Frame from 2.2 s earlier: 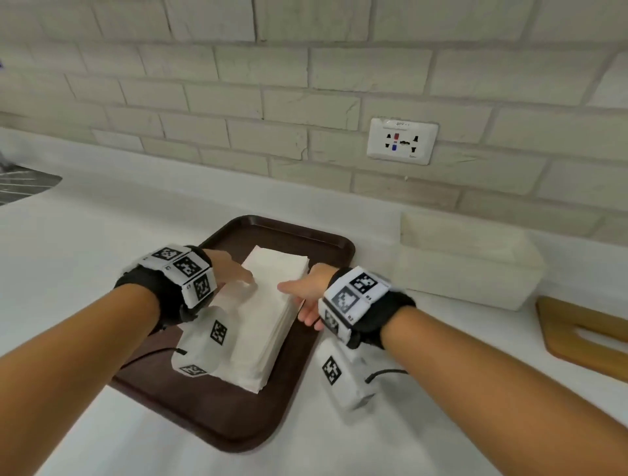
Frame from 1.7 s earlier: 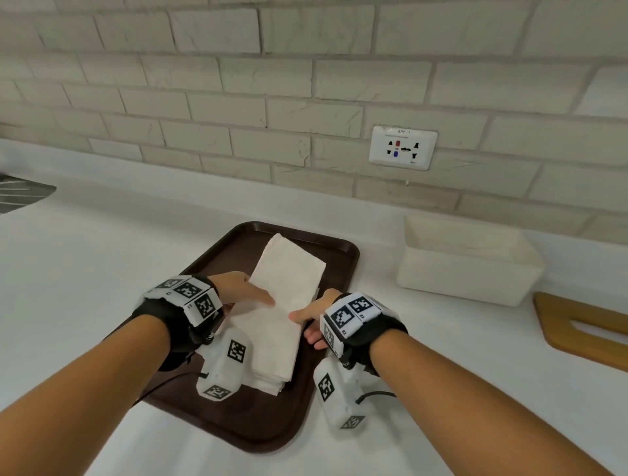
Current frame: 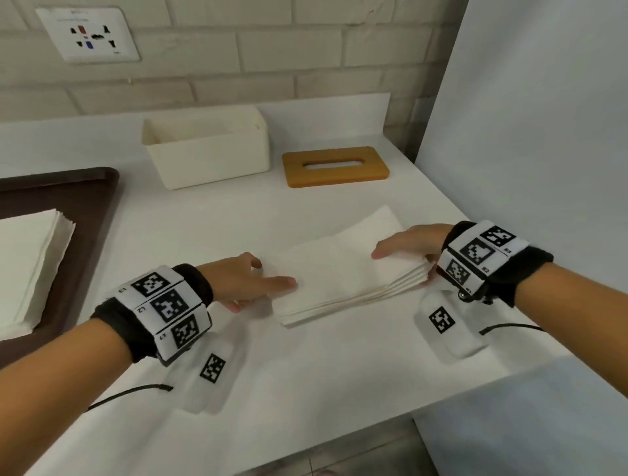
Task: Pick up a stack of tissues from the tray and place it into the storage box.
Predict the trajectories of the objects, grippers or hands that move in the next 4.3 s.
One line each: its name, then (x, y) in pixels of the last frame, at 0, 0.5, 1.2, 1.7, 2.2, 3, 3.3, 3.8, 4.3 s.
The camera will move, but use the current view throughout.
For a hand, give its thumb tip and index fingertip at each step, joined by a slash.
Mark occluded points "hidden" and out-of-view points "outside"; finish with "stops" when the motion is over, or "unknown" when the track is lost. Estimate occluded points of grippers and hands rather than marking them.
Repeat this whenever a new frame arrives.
stack of white tissues: (345, 270) (295, 229) (257, 224) (269, 258) (270, 289) (268, 284) (261, 264) (252, 252) (266, 239)
left hand: (294, 280)/(270, 274) (268, 251)/(258, 283) (142, 183)/(207, 207) (219, 277)/(220, 227) (198, 344)/(214, 257) (225, 326)/(233, 266) (211, 300)/(222, 253) (198, 257)/(198, 227) (254, 204)/(248, 160)
right hand: (370, 256)/(378, 257) (262, 179)/(276, 181) (301, 173)/(303, 180) (338, 246)/(339, 216) (345, 305)/(334, 237) (319, 300)/(293, 260) (309, 272)/(297, 237) (320, 254)/(315, 225) (267, 236)/(280, 179)

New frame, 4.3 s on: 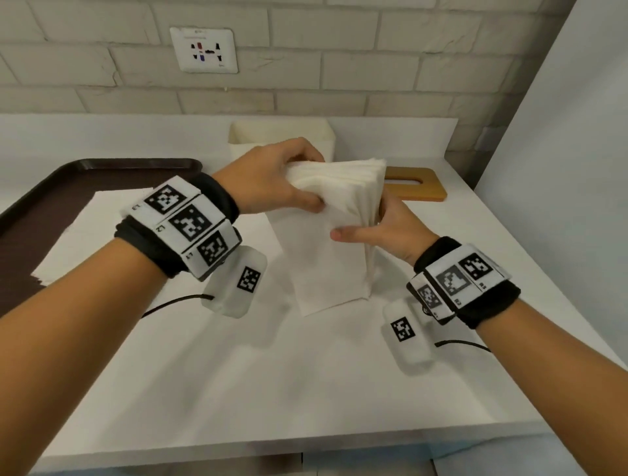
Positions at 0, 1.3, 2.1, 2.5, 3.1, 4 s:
stack of white tissues: (329, 236) (344, 220) (333, 321) (332, 339) (320, 360) (310, 352)
left hand: (326, 202)/(327, 164) (340, 245)/(308, 190) (270, 326)/(264, 296) (284, 380)/(284, 315) (270, 393)/(267, 341) (266, 367)/(273, 319)
right hand: (330, 233)/(347, 185) (342, 195)/(344, 167) (394, 327)/(402, 289) (374, 368)/(381, 317) (380, 375)/(386, 314) (358, 380)/(350, 321)

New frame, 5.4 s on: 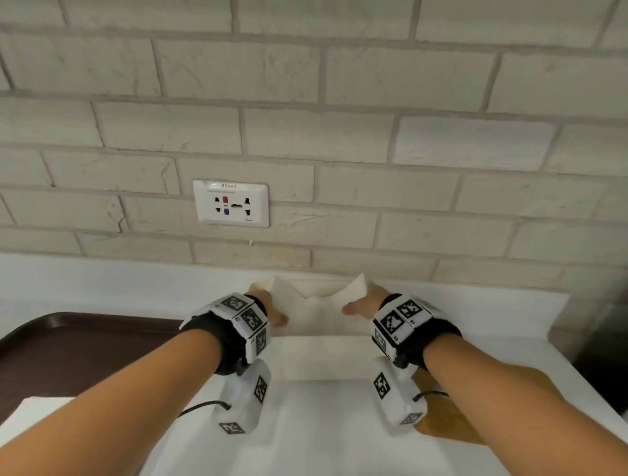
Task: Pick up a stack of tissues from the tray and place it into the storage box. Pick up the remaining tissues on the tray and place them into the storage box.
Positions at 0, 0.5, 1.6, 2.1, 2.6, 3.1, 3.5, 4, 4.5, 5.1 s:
stack of white tissues: (317, 309) (315, 319) (311, 322) stops
stack of white tissues: (29, 414) (29, 414) outside (71, 473) (84, 455) (344, 412) outside outside outside (358, 443)
left hand: (263, 347)/(252, 331) (305, 298)/(282, 319) outside outside outside outside/(229, 430) outside outside outside outside/(302, 464)
right hand: (342, 307)/(357, 296) (320, 311)/(337, 315) outside/(56, 445) (25, 432)/(28, 444) (19, 461)/(50, 433) outside/(400, 451) outside outside outside outside/(416, 455)

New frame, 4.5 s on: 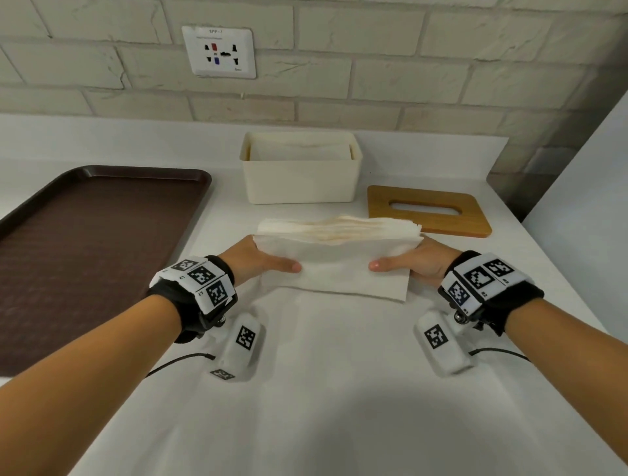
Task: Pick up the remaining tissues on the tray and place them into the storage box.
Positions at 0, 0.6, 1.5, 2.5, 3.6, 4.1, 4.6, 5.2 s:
stack of white tissues: (336, 258) (332, 238) (328, 226) (355, 198) (344, 264) (330, 175) (299, 130) (299, 149)
left hand: (305, 269)/(303, 245) (287, 257)/(291, 223) (320, 272)/(317, 242) (296, 239)/(295, 212) (310, 271)/(305, 246) (298, 189)/(289, 177) (265, 125)/(260, 138) (266, 117)/(244, 104)
right hand: (368, 271)/(360, 246) (364, 254)/(364, 220) (311, 197)/(311, 173) (401, 194)/(394, 172) (379, 283)/(372, 249) (372, 181)/(370, 169) (328, 116)/(347, 128) (329, 122)/(347, 107)

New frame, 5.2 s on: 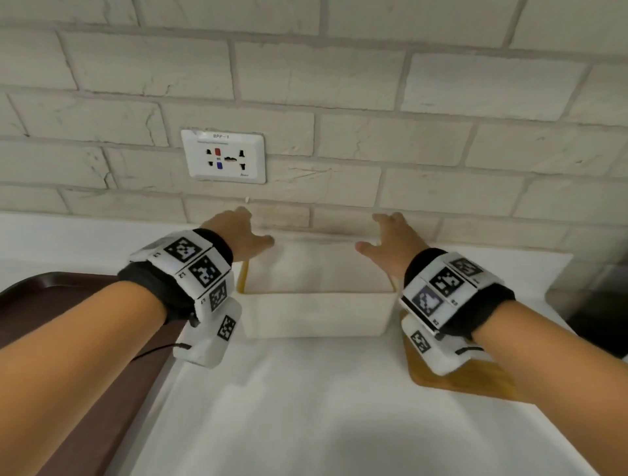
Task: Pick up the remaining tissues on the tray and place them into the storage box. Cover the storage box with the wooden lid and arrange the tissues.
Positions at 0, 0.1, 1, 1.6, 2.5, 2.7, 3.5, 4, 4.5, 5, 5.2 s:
stack of white tissues: (314, 267) (318, 266) (357, 262) stops
slotted wooden lid: (471, 371) (471, 371) (480, 359) (415, 262) (332, 270) (345, 272) (369, 270) (383, 268) (390, 270) (395, 271) (404, 271)
left hand: (275, 233)/(248, 212) (298, 249)/(279, 231) (294, 316)/(271, 271) (298, 310)/(277, 254) (305, 304)/(291, 257) (300, 248)/(275, 224) (345, 263)/(310, 243) (402, 266)/(361, 271) (377, 268)/(367, 258) (437, 269)/(358, 263) (422, 272)/(361, 271)
right hand: (354, 240)/(374, 218) (348, 249)/(352, 236) (461, 402)/(441, 354) (398, 291)/(380, 251) (314, 290)/(307, 259) (359, 239)/(363, 230) (412, 257)/(404, 243) stops

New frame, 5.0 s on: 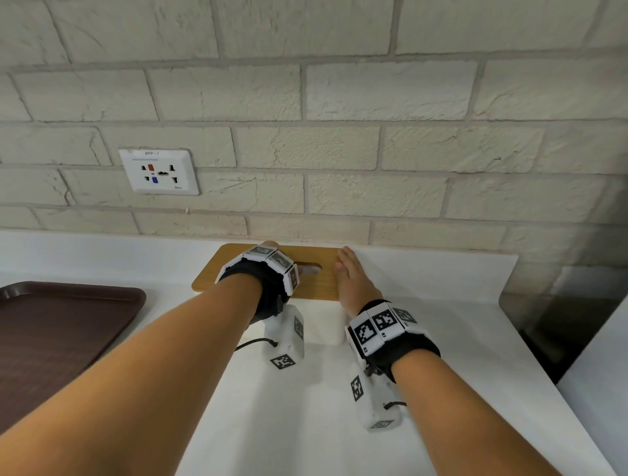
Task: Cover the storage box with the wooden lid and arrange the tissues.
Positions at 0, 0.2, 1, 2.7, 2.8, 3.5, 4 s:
left hand: (344, 271)/(291, 269) (332, 274)/(277, 275) (306, 271)/(303, 252) (278, 273)/(266, 259) unknown

